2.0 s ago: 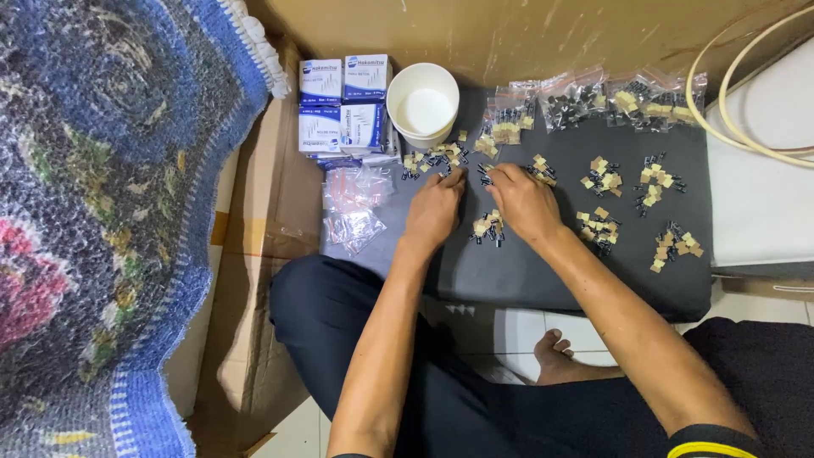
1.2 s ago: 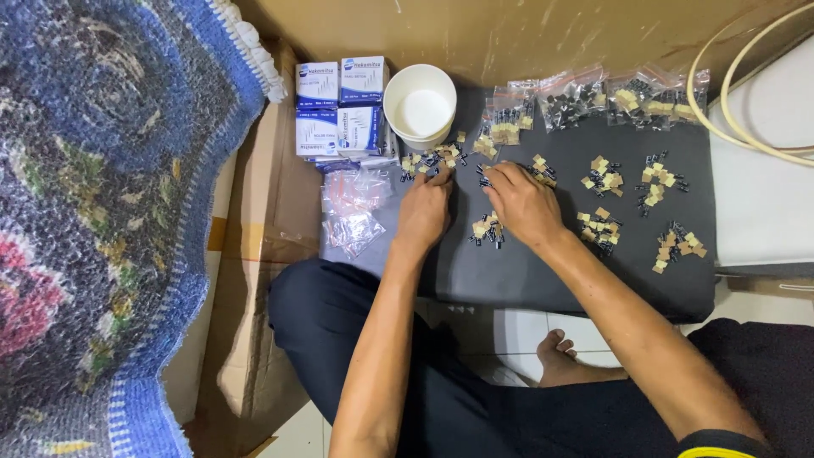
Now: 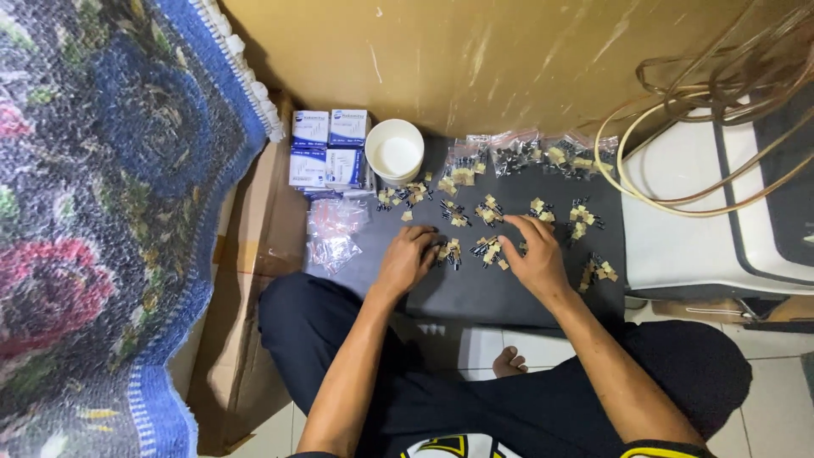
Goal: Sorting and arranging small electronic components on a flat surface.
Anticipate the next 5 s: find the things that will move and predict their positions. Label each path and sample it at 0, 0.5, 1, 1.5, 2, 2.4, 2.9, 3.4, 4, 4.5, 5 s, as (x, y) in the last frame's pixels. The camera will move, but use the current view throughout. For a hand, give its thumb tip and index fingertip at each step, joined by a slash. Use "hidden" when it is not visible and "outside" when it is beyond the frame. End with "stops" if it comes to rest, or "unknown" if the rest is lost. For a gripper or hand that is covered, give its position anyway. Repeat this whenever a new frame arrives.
left hand: (440, 248)/(438, 239) (438, 268)/(433, 245) (449, 273)/(441, 246) (458, 263)/(445, 241) (436, 249)/(417, 221) (431, 245)/(416, 217) (427, 242)/(411, 219) (428, 242)/(414, 220) (427, 230)/(415, 205) (424, 218)/(415, 201) (408, 225)/(409, 215)
right hand: (502, 238)/(505, 218) (509, 242)/(516, 222) (485, 264)/(487, 243) (478, 262)/(479, 248) (492, 256)/(492, 242) (467, 254)/(465, 241) (469, 251)/(469, 238) stops

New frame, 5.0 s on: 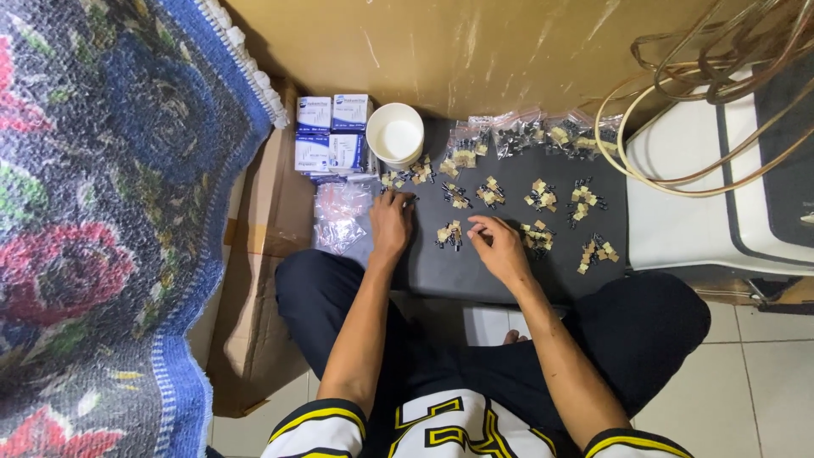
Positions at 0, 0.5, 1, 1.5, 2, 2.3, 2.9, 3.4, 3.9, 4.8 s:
small tan and black component: hidden hidden hidden (417, 176) (422, 184) (419, 198) (413, 202) (414, 202) hidden hidden
left hand: (410, 207)/(412, 198) (421, 217)/(416, 205) (418, 219)/(415, 206) (413, 215)/(411, 210) (408, 213)/(406, 208) (406, 212)/(402, 208) (402, 212)/(402, 209) (403, 209)/(399, 208) (389, 205)/(390, 207) (393, 212)/(392, 210)
right hand: (473, 234)/(470, 220) (456, 234)/(451, 220) (417, 181)/(422, 174) (415, 184)/(419, 181) (425, 196)/(422, 193) (427, 210)/(425, 205) (419, 221)/(415, 211) (414, 224)/(412, 209) (405, 211)/(409, 202) (402, 213)/(402, 211)

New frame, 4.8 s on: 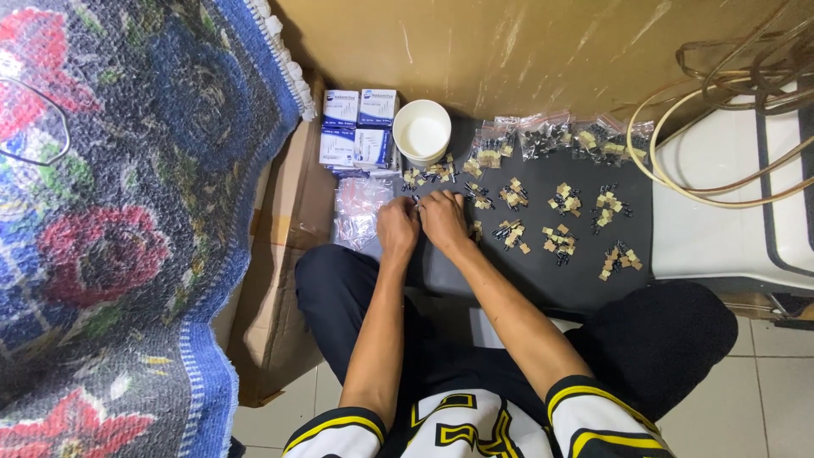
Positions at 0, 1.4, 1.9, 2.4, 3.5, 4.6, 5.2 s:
left hand: (412, 208)/(411, 206) (438, 239)/(431, 213) (438, 238)/(431, 212) (439, 241)/(432, 213) (429, 245)/(416, 214) (422, 226)/(415, 207) (436, 236)/(433, 211)
right hand: (421, 210)/(422, 208) (437, 223)/(431, 209) (436, 222)/(432, 211) (434, 209)/(431, 196) (416, 188)/(417, 183) (444, 186)/(442, 184) (452, 200)/(451, 197)

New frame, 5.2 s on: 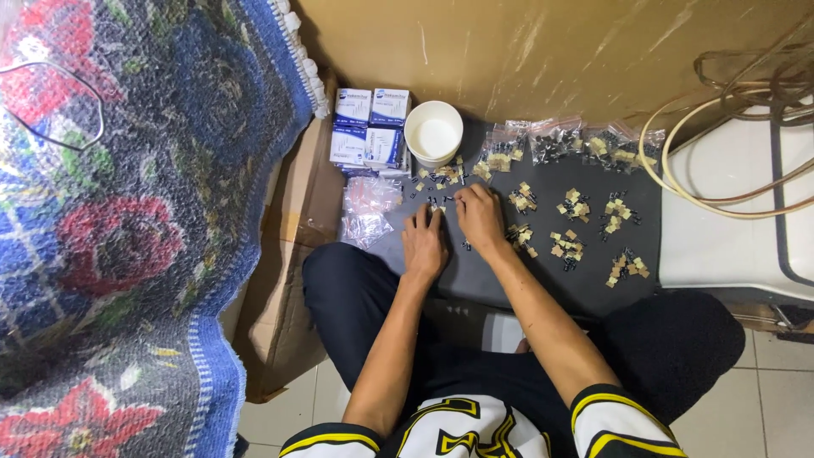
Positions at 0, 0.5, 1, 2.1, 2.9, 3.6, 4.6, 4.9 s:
left hand: (441, 237)/(439, 213) (443, 229)/(443, 207) (450, 230)/(453, 232) (464, 234)/(444, 208) (465, 237)/(447, 209) (453, 225)/(445, 205) (461, 228)/(448, 206) (466, 229)/(452, 206)
right hand: (459, 202)/(457, 199) (454, 217)/(447, 213) (467, 240)/(462, 233) (494, 228)/(489, 225) (510, 219)/(506, 217) (516, 215)/(511, 212) stops

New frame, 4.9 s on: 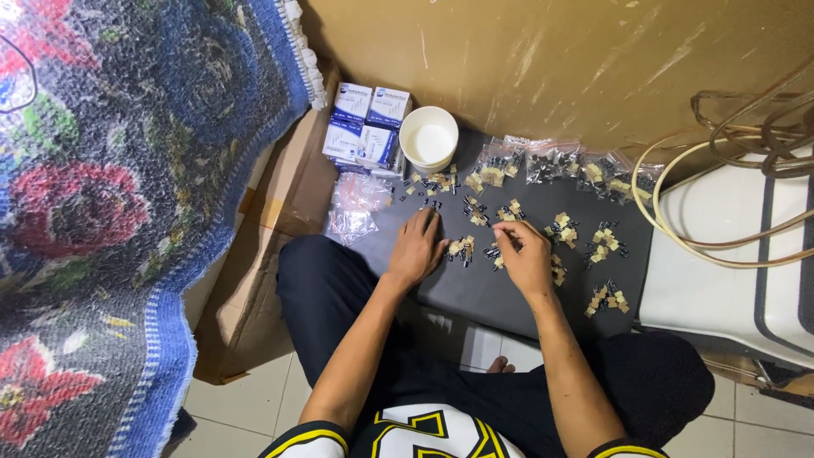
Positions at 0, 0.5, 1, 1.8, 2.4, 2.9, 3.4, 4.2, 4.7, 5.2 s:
small tan component with black pins: (411, 191) (411, 191) (411, 191) (409, 197) (414, 221) (419, 231) (420, 235) stops
left hand: (449, 241)/(439, 216) (424, 228)/(413, 204) (422, 246)/(428, 235) (414, 229)/(409, 207) (410, 235)/(415, 231) (411, 233)/(419, 234) (412, 237)/(422, 241) (419, 244)/(427, 237) (419, 243)/(423, 238) (401, 231)/(406, 218)
right hand: (499, 232)/(494, 228) (503, 231)/(496, 227) (492, 235)/(489, 230) (492, 235)/(488, 231) (442, 258)/(440, 244) (427, 271)/(432, 247) (431, 267)/(436, 241) (425, 269)/(428, 245) (424, 271)/(425, 244) (432, 262)/(435, 240)

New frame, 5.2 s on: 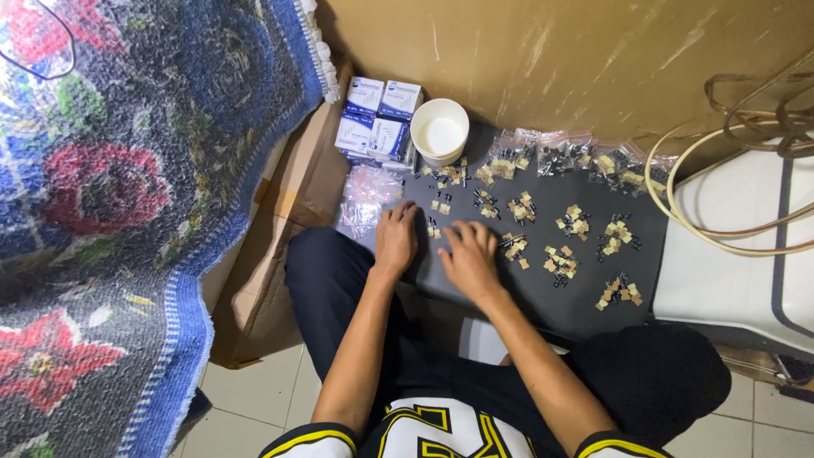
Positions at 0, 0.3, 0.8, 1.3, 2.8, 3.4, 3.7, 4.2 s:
left hand: (411, 222)/(416, 210) (409, 221)/(411, 203) (410, 205)/(402, 190) (409, 204)/(406, 201) (423, 225)/(422, 221) (430, 248)/(428, 224) (426, 256)/(424, 233) (426, 254)/(430, 232)
right hand: (442, 254)/(445, 232) (473, 240)/(479, 221) (467, 240)/(470, 223) (464, 241)/(468, 225) (460, 241)/(462, 226) (444, 253)/(443, 242) (431, 256)/(435, 239) (434, 256)/(432, 236)

